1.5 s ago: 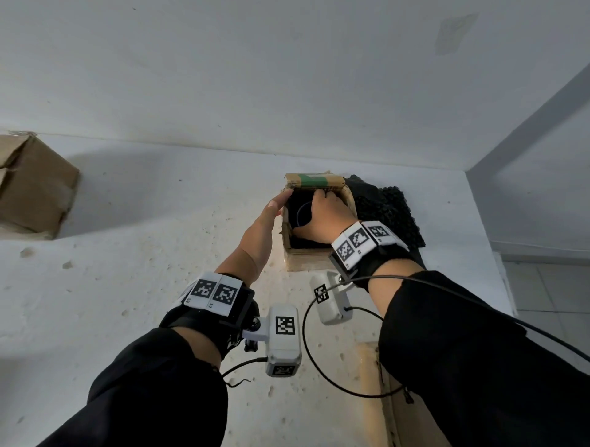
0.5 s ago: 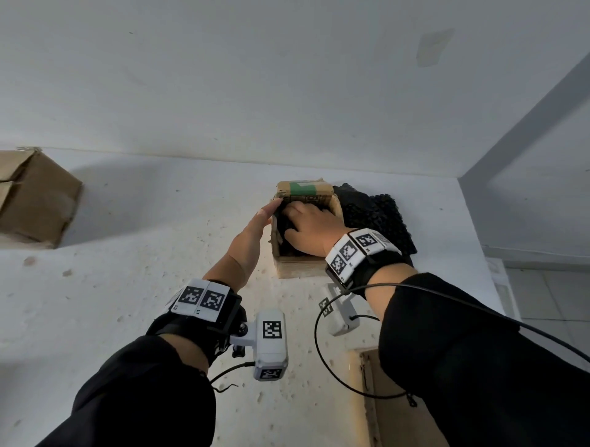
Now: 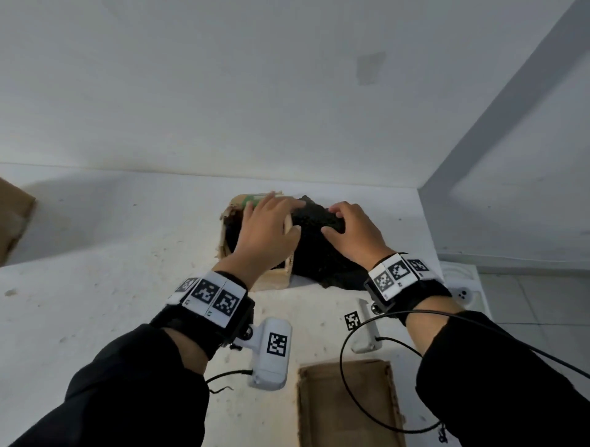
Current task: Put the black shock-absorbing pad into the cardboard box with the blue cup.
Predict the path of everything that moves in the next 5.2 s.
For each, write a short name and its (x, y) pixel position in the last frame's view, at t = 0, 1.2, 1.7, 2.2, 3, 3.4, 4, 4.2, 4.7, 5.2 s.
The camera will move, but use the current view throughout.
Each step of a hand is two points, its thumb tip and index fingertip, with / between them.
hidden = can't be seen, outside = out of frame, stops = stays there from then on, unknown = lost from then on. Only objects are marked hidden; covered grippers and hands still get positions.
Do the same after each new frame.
black bubble pad: (315, 232) (319, 174) (253, 201) (249, 223) (245, 227) (238, 241) (242, 233) (236, 236) (239, 240) (241, 234)
left hand: (297, 221)/(304, 199) (297, 163)/(287, 141) (234, 203)/(223, 199) (235, 224)/(230, 218) (194, 203)/(232, 206) (198, 209)/(237, 209) (202, 214)/(234, 205) (200, 212)/(233, 205) (207, 211)/(236, 208) (207, 216)/(232, 206)
right hand: (322, 229)/(329, 212) (350, 166)/(349, 163) (294, 196)/(278, 186) (273, 232)/(268, 228) (252, 239)/(256, 222) (255, 235)/(257, 223) (251, 241)/(249, 221) (251, 234)/(244, 222) (236, 260)/(237, 242) (239, 252)/(238, 250)

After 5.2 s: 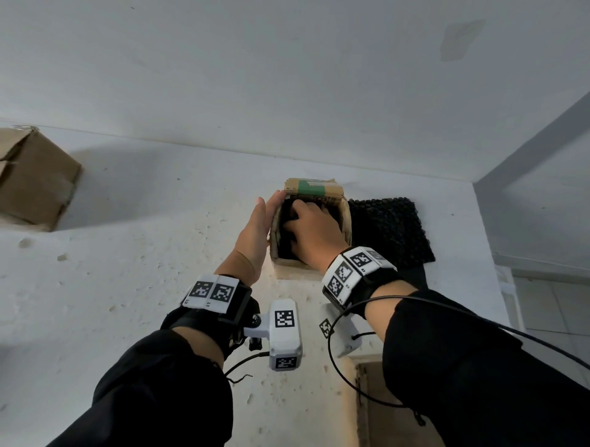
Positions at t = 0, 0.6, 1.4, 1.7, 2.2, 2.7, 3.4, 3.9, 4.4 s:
black bubble pad: (289, 218) (296, 211) (297, 206) (302, 206) (311, 207) (311, 207) hidden hidden hidden
black bubble pad: (389, 229) (389, 229) (389, 229) (383, 238) (387, 224) (400, 193) (311, 201) (304, 209) (306, 206)
left hand: (261, 197)/(286, 188) (264, 195)/(285, 192) (262, 192)/(290, 189) (336, 189)/(338, 169) (396, 260)/(371, 219) (398, 194)/(403, 184) (284, 199)/(300, 186) (277, 209)/(288, 193) (275, 209)/(285, 190)
right hand: (287, 237)/(286, 235) (283, 252)/(293, 257) (291, 239)/(300, 209) (390, 205)/(377, 195) (397, 255)/(374, 235) (418, 199)/(411, 187) (339, 206)/(328, 204) (313, 224)/(316, 208) (320, 236)/(317, 222)

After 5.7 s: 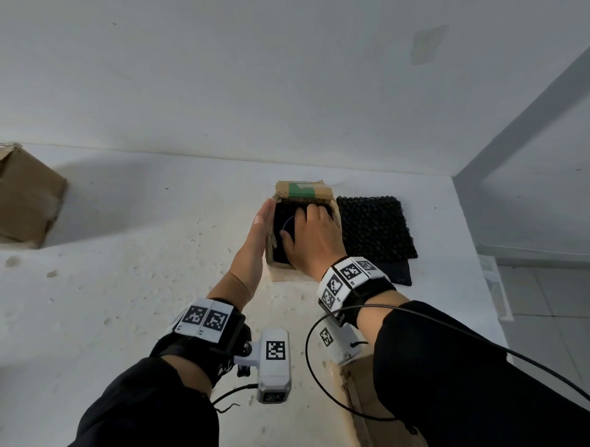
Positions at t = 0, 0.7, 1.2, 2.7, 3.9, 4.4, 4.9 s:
black bubble pad: (290, 212) (273, 211) (273, 211) hidden hidden hidden hidden
black bubble pad: (375, 230) (375, 230) (374, 233) (303, 240) (301, 239) (299, 232) (304, 224)
left hand: (272, 210)/(279, 202) (364, 203)/(353, 175) (380, 247)/(352, 226) (275, 240)/(268, 209) (250, 211)/(275, 207) (263, 217)/(273, 211) (261, 215)/(271, 206)
right hand: (283, 229)/(300, 212) (376, 210)/(366, 205) (402, 238)/(411, 238) (299, 236)/(306, 192) (317, 260)/(285, 227) (310, 246)/(286, 227) (280, 257)/(281, 215)

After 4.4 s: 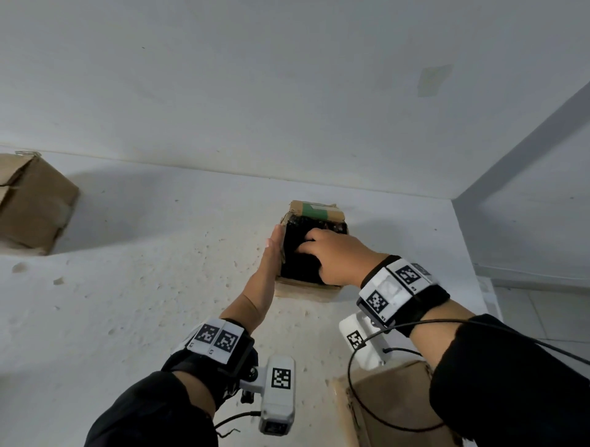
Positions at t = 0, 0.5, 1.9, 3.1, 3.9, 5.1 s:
black bubble pad: (306, 249) (311, 241) (305, 253) (310, 270) hidden hidden
left hand: (273, 234)/(281, 227) (272, 231)/(280, 223) (276, 236)/(285, 223) (289, 214)/(301, 218) (292, 269)/(294, 234) (295, 274)/(294, 233)
right hand: (317, 263)/(293, 243) (287, 272)/(288, 231) (328, 267)/(298, 228) (342, 246)/(336, 234) (286, 288)/(295, 226) (304, 290)/(297, 229)

